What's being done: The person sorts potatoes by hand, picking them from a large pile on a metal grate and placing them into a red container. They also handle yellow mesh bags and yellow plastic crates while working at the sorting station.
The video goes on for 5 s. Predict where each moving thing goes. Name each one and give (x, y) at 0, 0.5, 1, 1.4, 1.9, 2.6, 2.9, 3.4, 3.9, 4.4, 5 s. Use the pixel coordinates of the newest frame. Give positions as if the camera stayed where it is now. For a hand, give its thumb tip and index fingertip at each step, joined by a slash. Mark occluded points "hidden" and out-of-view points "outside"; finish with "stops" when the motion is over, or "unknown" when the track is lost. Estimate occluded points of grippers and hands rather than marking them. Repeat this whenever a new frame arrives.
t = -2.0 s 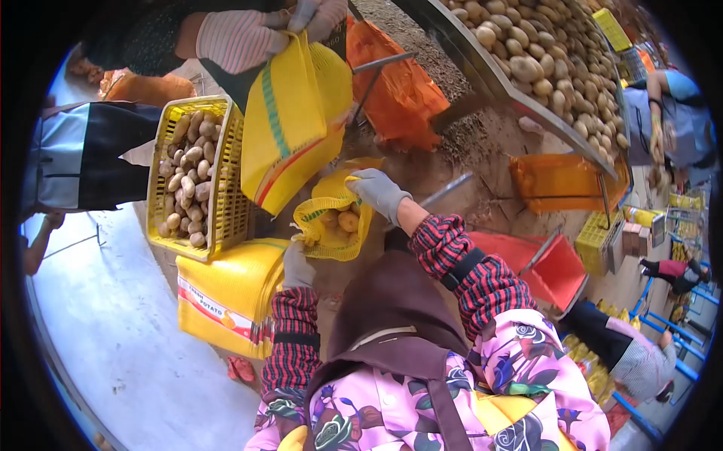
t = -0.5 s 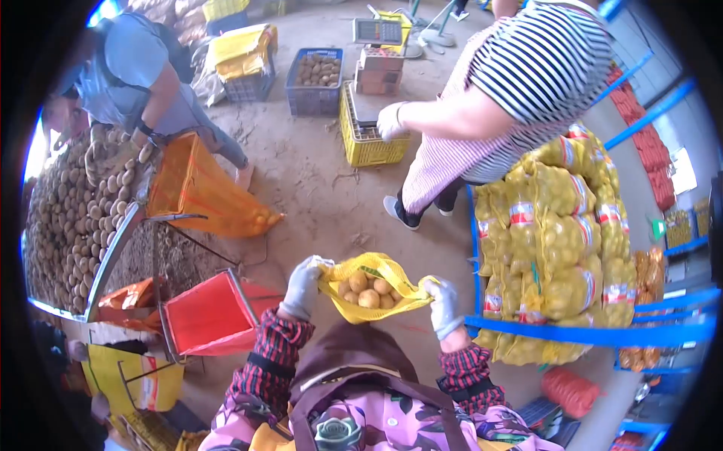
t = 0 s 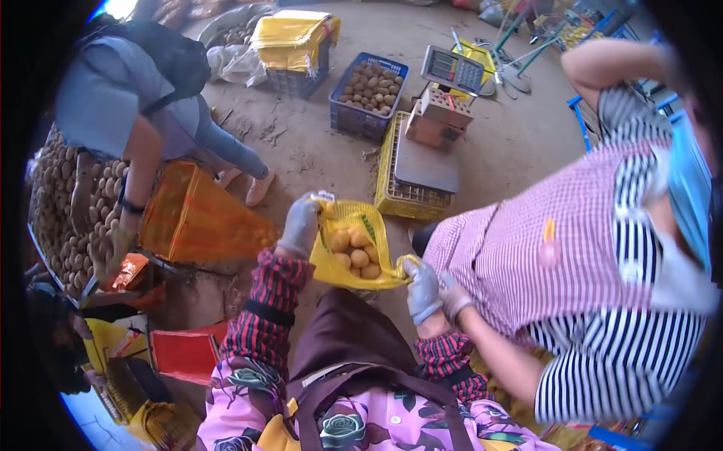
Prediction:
yellow mesh bag of potatoes: (352, 246) (335, 147) (364, 108) (369, 122) (358, 147) stops
red bag on a metal stand: (186, 353) (186, 353) (186, 353) (186, 353) (186, 353) (183, 363) (168, 368) (98, 365) (98, 365) hidden hidden
left hand: (319, 201)/(327, 200) (310, 113)/(316, 111) (350, 77)/(354, 76) (345, 109)/(346, 109) (304, 334)/(308, 331) outside unknown
right hand: (401, 264)/(397, 264) (377, 154)/(372, 157) (401, 110)/(397, 112) (391, 133)/(391, 134) (328, 260)/(331, 260) (228, 356)/(237, 350) (200, 347)/(204, 337) (87, 327)/(88, 320) (78, 270)/(75, 258) (72, 273)/(70, 269) (72, 245)/(70, 238)

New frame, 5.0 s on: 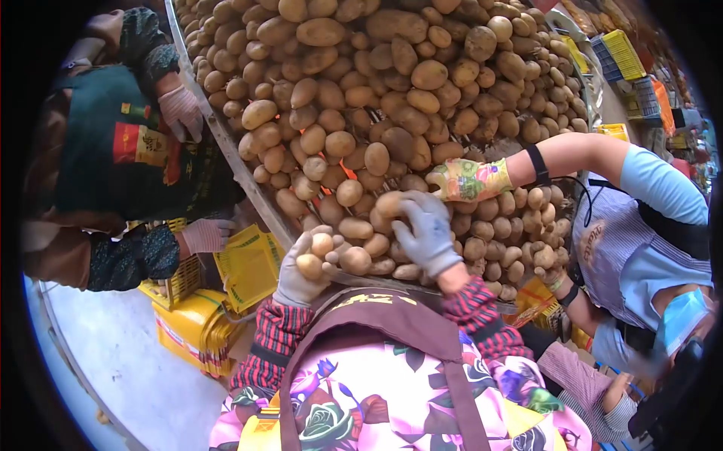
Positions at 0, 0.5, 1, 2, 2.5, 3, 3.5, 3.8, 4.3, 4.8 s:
handful of small potatoes: (315, 256) (295, 264) (308, 263) (276, 296) (234, 341) (266, 284) (294, 256) (318, 243) (296, 261) (285, 275)
long potato: hidden hidden hidden (332, 242) (172, 280) hidden hidden hidden hidden hidden
left hand: (304, 233)/(326, 227) (280, 239)/(304, 237) (287, 235)/(311, 236) (253, 277)/(274, 273) (217, 337)/(225, 323) (246, 259)/(265, 261) (275, 229)/(301, 227) (305, 213)/(340, 202) (264, 242)/(305, 222) (254, 262)/(286, 240)
right hand: (396, 224)/(399, 207) (407, 210)/(409, 204) (370, 200)/(378, 188) (339, 268)/(325, 219) (177, 300)/(169, 278) (392, 232)/(393, 218) (387, 212)/(391, 197) (379, 203)/(391, 190) (388, 205)/(386, 190) (359, 209)/(348, 189)

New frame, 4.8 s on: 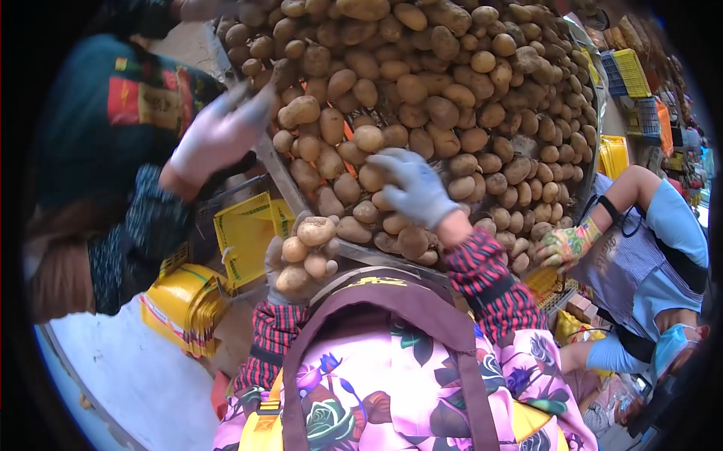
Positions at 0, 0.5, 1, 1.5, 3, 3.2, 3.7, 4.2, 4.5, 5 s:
handful of small potatoes: (305, 254) (279, 272) (292, 263) (285, 272) hidden hidden hidden hidden hidden hidden
handful of round potatoes: hidden hidden hidden hidden hidden hidden (452, 169) (416, 179) (453, 187) (448, 179)
left hand: (271, 236)/(309, 214) (243, 264)/(275, 235) (256, 251)/(290, 225) (254, 259)/(290, 237) (457, 256)/(464, 250) (463, 193)/(478, 179) (450, 173)/(455, 161) (421, 148)/(431, 158) (454, 165)/(468, 185) (452, 158)/(459, 168)
right hand: (393, 187)/(382, 165) (386, 166)/(376, 151) (373, 148)/(366, 134) (383, 199)/(386, 169) (477, 256)/(486, 250) (459, 204)/(472, 191) (466, 175)/(480, 163) (449, 154)/(448, 141) (466, 181)/(464, 168) (479, 241)/(477, 231)

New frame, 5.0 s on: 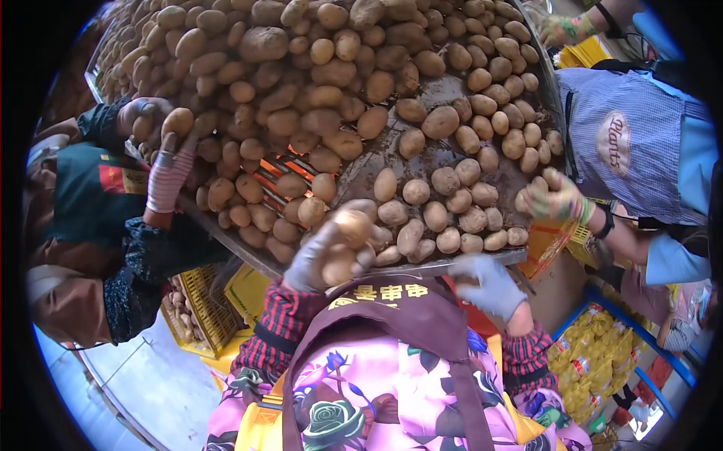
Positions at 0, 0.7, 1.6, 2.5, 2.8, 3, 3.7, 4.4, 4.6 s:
handful of round potatoes: (346, 246) (363, 185) (389, 160) (397, 130) (379, 129) (378, 126) (368, 126) (357, 131) (385, 147)
left hand: (328, 220)/(369, 209) (371, 200)/(368, 164) (365, 127)/(408, 135) (372, 102)/(408, 106) (349, 99)/(390, 103) (339, 106)/(383, 101) (272, 119)/(311, 101) (329, 114)/(361, 111) (260, 146)/(290, 145)
right hand: (455, 280)/(450, 267) (400, 136)/(398, 116) (482, 149)/(473, 128) (459, 101)/(462, 84) (409, 95)/(417, 80) (434, 60)/(441, 41) (472, 28)/(479, 21) (438, 63)/(443, 42) (451, 119)/(447, 92)

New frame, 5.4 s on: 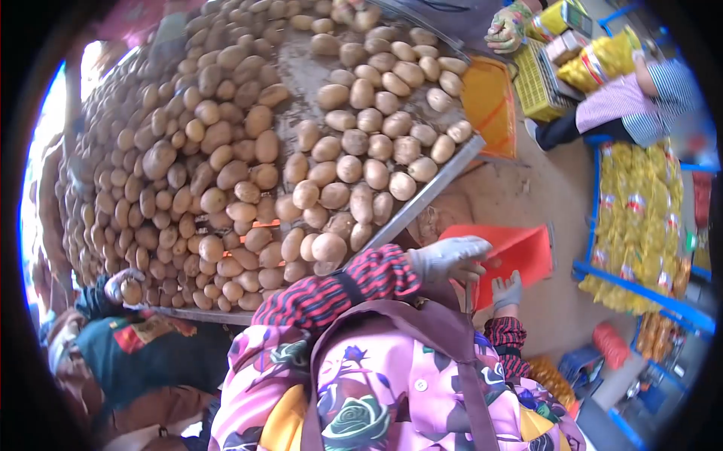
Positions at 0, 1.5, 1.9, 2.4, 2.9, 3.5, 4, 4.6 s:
handful of oval potatoes: hidden (325, 130) (301, 167) (267, 138) (257, 124) (252, 121) (266, 135) (258, 147)
left hand: (482, 251)/(487, 250) (301, 117)/(330, 112) (185, 227)/(202, 199) (242, 130)/(271, 115) (233, 123)/(263, 104) (230, 117)/(255, 95) (233, 149)/(255, 118) (222, 163)/(248, 132)
right hand: (518, 268)/(515, 270) (348, 102)/(337, 82) (329, 69)/(328, 49) (309, 16)/(316, 2) (284, 31)/(294, 25) (278, 32)/(284, 27) (289, 37)/(287, 23) (301, 50)/(300, 41)

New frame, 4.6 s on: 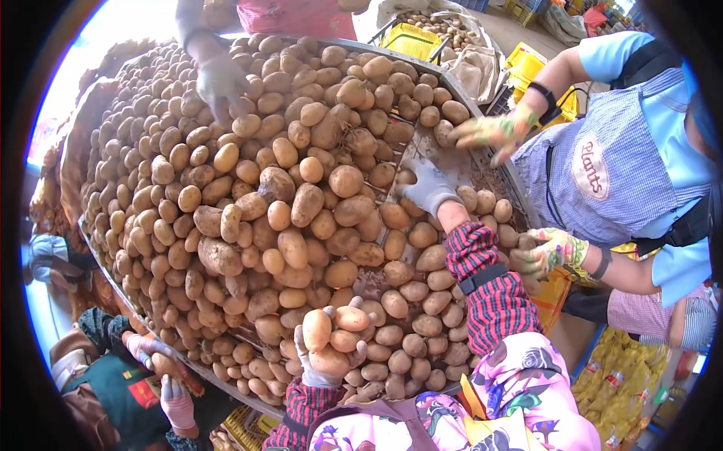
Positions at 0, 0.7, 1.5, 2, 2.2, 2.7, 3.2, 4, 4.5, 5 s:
handful of oval potatoes: (333, 336) (327, 346) outside outside outside outside hidden hidden hidden hidden
pale round potato: hidden hidden outside outside (370, 439) hidden hidden hidden hidden hidden
left hand: (288, 326)/(325, 309) (281, 337)/(319, 315) outside outside outside outside/(469, 450) (353, 404)/(342, 383) (395, 353)/(396, 334) (350, 278)/(344, 249) (317, 355)/(334, 359)
right hand: (406, 184)/(409, 163) (384, 190)/(382, 168) outside/(299, 448) outside (352, 438)/(349, 431) (486, 435)/(476, 427) (357, 414)/(350, 398) (376, 313)/(377, 291) (431, 312)/(433, 304) (415, 296)/(420, 283)

